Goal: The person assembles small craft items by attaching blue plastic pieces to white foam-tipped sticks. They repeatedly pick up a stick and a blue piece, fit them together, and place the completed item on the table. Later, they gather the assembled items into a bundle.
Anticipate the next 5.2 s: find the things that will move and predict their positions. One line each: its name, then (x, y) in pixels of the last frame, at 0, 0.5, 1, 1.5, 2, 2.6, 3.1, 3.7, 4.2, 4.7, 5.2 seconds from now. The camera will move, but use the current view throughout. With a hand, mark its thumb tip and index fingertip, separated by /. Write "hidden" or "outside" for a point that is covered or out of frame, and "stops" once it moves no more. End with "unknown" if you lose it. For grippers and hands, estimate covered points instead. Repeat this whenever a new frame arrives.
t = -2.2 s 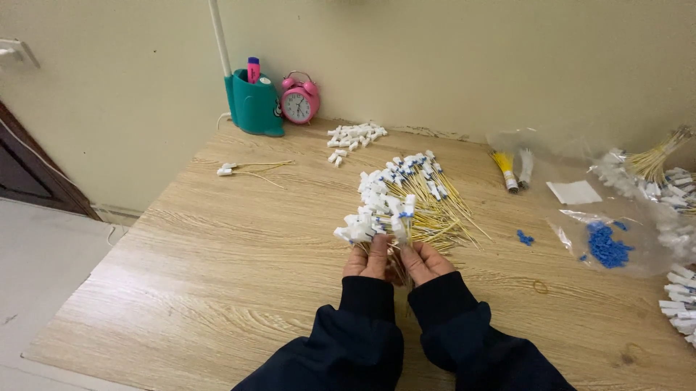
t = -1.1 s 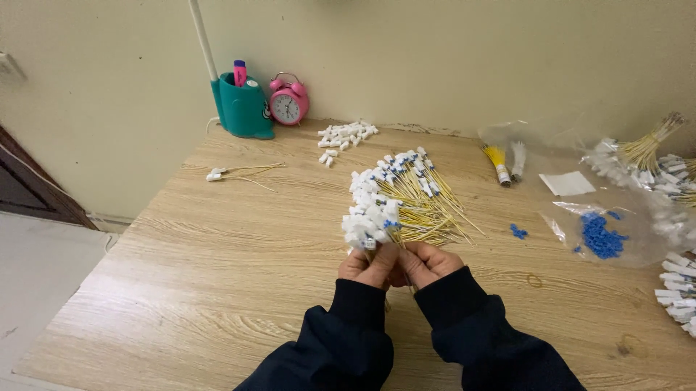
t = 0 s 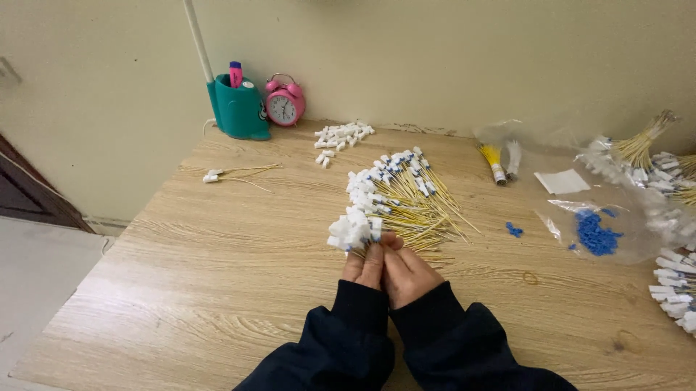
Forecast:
bundle of white-tipped yellow sticks: (358, 237) (366, 256) (288, 252) (297, 250) (297, 250) (333, 261) (284, 283) (285, 281) (333, 266) (320, 256) (352, 257)
left hand: (376, 244)/(388, 236) (385, 267)/(391, 301) (302, 243)/(313, 246) (313, 243)/(324, 247) (313, 242)/(325, 247) (357, 266)/(356, 264) (304, 277)/(309, 274) (305, 276)/(313, 277) (361, 261)/(356, 274) (348, 251)/(349, 266) (364, 273)/(367, 254)
right hand: (382, 264)/(379, 245) (349, 265)/(342, 241) (386, 267)/(383, 250) (383, 252)/(385, 250) (383, 250)/(383, 248) (406, 259)/(405, 254) (384, 254)/(388, 249) (390, 251)/(394, 250) (373, 278)/(374, 270) (368, 272)/(365, 264) (375, 259)/(369, 248)

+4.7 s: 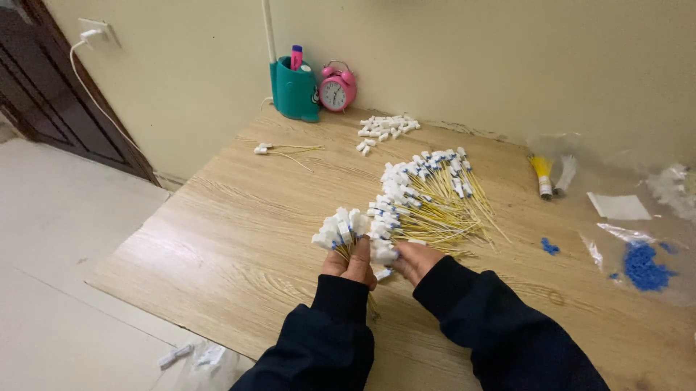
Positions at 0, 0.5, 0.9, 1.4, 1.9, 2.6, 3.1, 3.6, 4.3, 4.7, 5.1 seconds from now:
bundle of white-tipped yellow sticks: (344, 237) (373, 243) (346, 252) (320, 240) (322, 240) (325, 243) (325, 243) (324, 242) (324, 243) (325, 243) (365, 248)
small bunch of white-tipped sticks: hidden hidden hidden hidden hidden (410, 258) (418, 251) (409, 265) (397, 272) (394, 275) (405, 232)
left hand: (370, 237)/(369, 251) (382, 261)/(389, 245) (362, 257)/(366, 255) (339, 243)/(344, 242) (340, 244)/(345, 243) (343, 247)/(349, 247) (342, 247)/(347, 247) (342, 248)/(347, 247) (343, 248)/(348, 248) (342, 248)/(348, 249) (393, 269)/(398, 275)
right hand: (387, 262)/(387, 254) (392, 247)/(389, 237) (351, 259)/(360, 241) (431, 248)/(432, 242) (415, 257)/(415, 252) (420, 264)/(424, 258) (422, 260)/(432, 252) (419, 270)/(421, 261) (414, 275)/(416, 264) (406, 280)/(412, 272) (404, 246)/(406, 249)

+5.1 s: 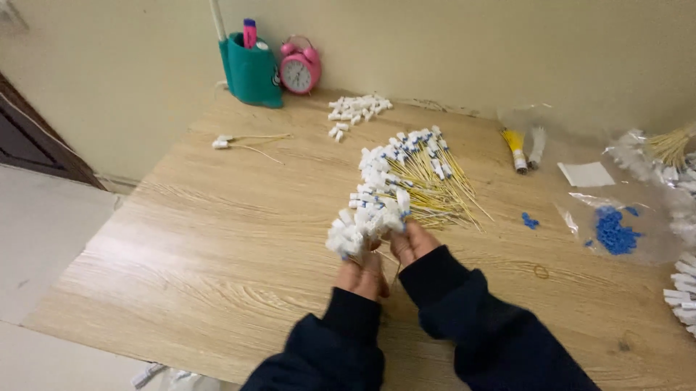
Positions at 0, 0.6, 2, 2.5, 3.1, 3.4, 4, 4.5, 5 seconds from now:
bundle of white-tipped yellow sticks: (350, 239) (345, 240) (296, 240) (296, 241) (297, 239) (297, 240) (296, 239) (296, 239) (302, 231)
left hand: (383, 258)/(388, 264) (356, 246)/(367, 235) (308, 238)/(322, 243) (309, 238)/(325, 243) (310, 239)/(326, 243) (309, 239)/(326, 244) (307, 240)/(324, 244) (311, 241)/(321, 249) (318, 233)/(328, 241)
right hand: (392, 233)/(394, 235) (369, 267)/(369, 237) (387, 242)/(393, 239) (378, 233)/(383, 226) (375, 246)/(381, 242) (378, 254)/(381, 242) (374, 273)/(383, 265) (377, 276)/(378, 240) (373, 269)/(379, 252)

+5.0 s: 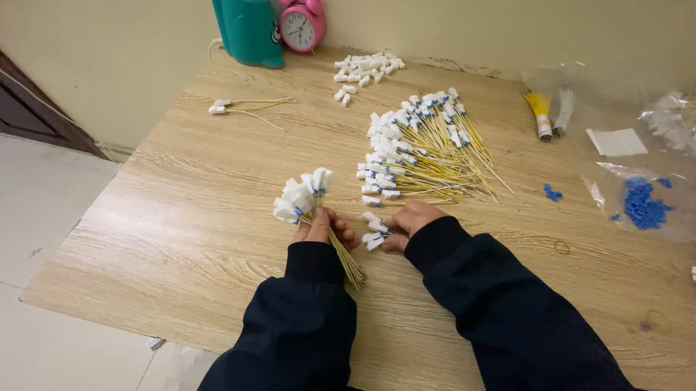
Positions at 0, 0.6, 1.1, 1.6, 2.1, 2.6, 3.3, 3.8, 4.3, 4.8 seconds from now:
bundle of white-tipped yellow sticks: (307, 204) (331, 191) (328, 194) (328, 198) (330, 200) (295, 202) (299, 201) (318, 203) (305, 208) (303, 203)
small bunch of white-tipped sticks: (378, 231) (378, 231) (381, 225) (371, 185) hidden hidden hidden hidden hidden hidden
left hand: (324, 207)/(334, 215) (351, 196)/(356, 205) (338, 202)/(349, 216) (345, 205)/(355, 212) (358, 234)/(355, 218) (308, 201)/(319, 209) (322, 195)/(331, 225) (329, 190)/(344, 200) (327, 205)/(328, 208) (320, 204)/(327, 211)
right hand: (381, 243)/(388, 225) (395, 243)/(400, 230) (393, 234)/(400, 227) (377, 204)/(384, 198) (358, 210)/(353, 200) (386, 232)/(397, 228) (390, 203)/(399, 200) (345, 214)/(344, 213) (418, 189)/(419, 179) (406, 197)/(415, 193)

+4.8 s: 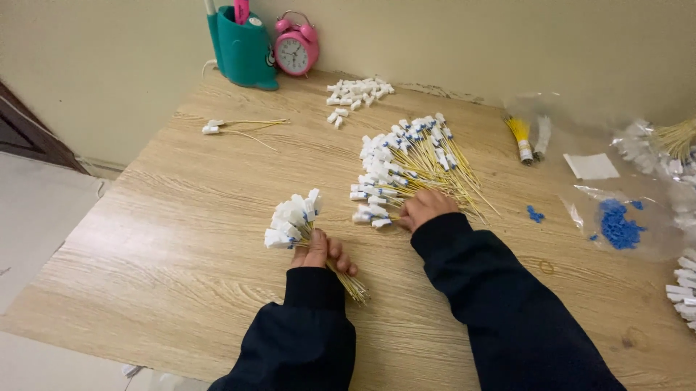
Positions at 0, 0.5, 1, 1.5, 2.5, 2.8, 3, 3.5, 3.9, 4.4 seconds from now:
bundle of white-tipped yellow sticks: (299, 228) (304, 228) (318, 227) (312, 226) (282, 231) (286, 229) (285, 229) (285, 228) (285, 227) (311, 218)
small bunch of white-tipped sticks: (378, 214) (370, 241) (365, 249) (341, 215) hidden hidden hidden hidden hidden hidden
small bunch of white-tipped sticks: hidden hidden hidden hidden hidden hidden (367, 223) (362, 225) (371, 216) (361, 261)
left hand: (316, 229)/(324, 235) (331, 228)/(339, 235) (346, 234)/(344, 253) (348, 220)/(355, 235) (303, 231)/(313, 233) (304, 229)/(315, 231) (304, 230)/(315, 231) (304, 228)/(316, 230) (304, 228)/(315, 228) (329, 228)/(329, 233)
right hand: (399, 221)/(408, 216) (396, 236)/(395, 236) (376, 249)/(380, 253) (345, 230)/(352, 225) (391, 215)/(399, 208) (386, 227)/(397, 215) (386, 235)/(389, 228) (380, 249)/(390, 230) (392, 233)/(400, 228) (385, 260)/(392, 248)

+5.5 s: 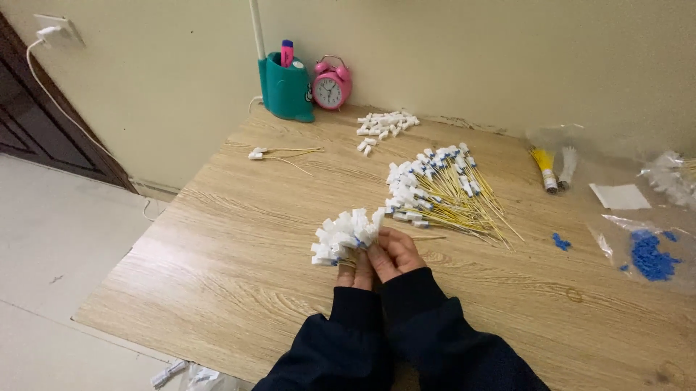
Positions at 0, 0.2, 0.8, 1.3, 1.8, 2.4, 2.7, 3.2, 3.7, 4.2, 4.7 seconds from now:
bundle of white-tipped yellow sticks: (348, 241) (345, 242) (329, 245) (339, 240) (331, 246) (334, 245) (331, 245) (338, 248) (343, 247) (331, 245) (328, 245)
small bunch of white-tipped sticks: hidden hidden hidden hidden hidden hidden (405, 241) (406, 286) (397, 282) stops
left hand: (369, 260)/(370, 246) (353, 250)/(367, 246) (351, 242)/(359, 266) (369, 233)/(357, 244) (353, 246)/(359, 254) (355, 247)/(363, 251) (352, 246)/(361, 256) (359, 249)/(368, 262) (366, 250)/(370, 267) (352, 250)/(355, 259) (353, 251)/(355, 258)
right hand: (370, 247)/(369, 239) (366, 251)/(370, 238) (400, 240)/(406, 237) (368, 253)/(368, 249) (441, 226)/(444, 214) (442, 213)/(445, 210) (445, 247)/(452, 249) (428, 306)/(435, 294) (402, 297)/(410, 291) (423, 308)/(432, 287) (420, 302)/(429, 290)

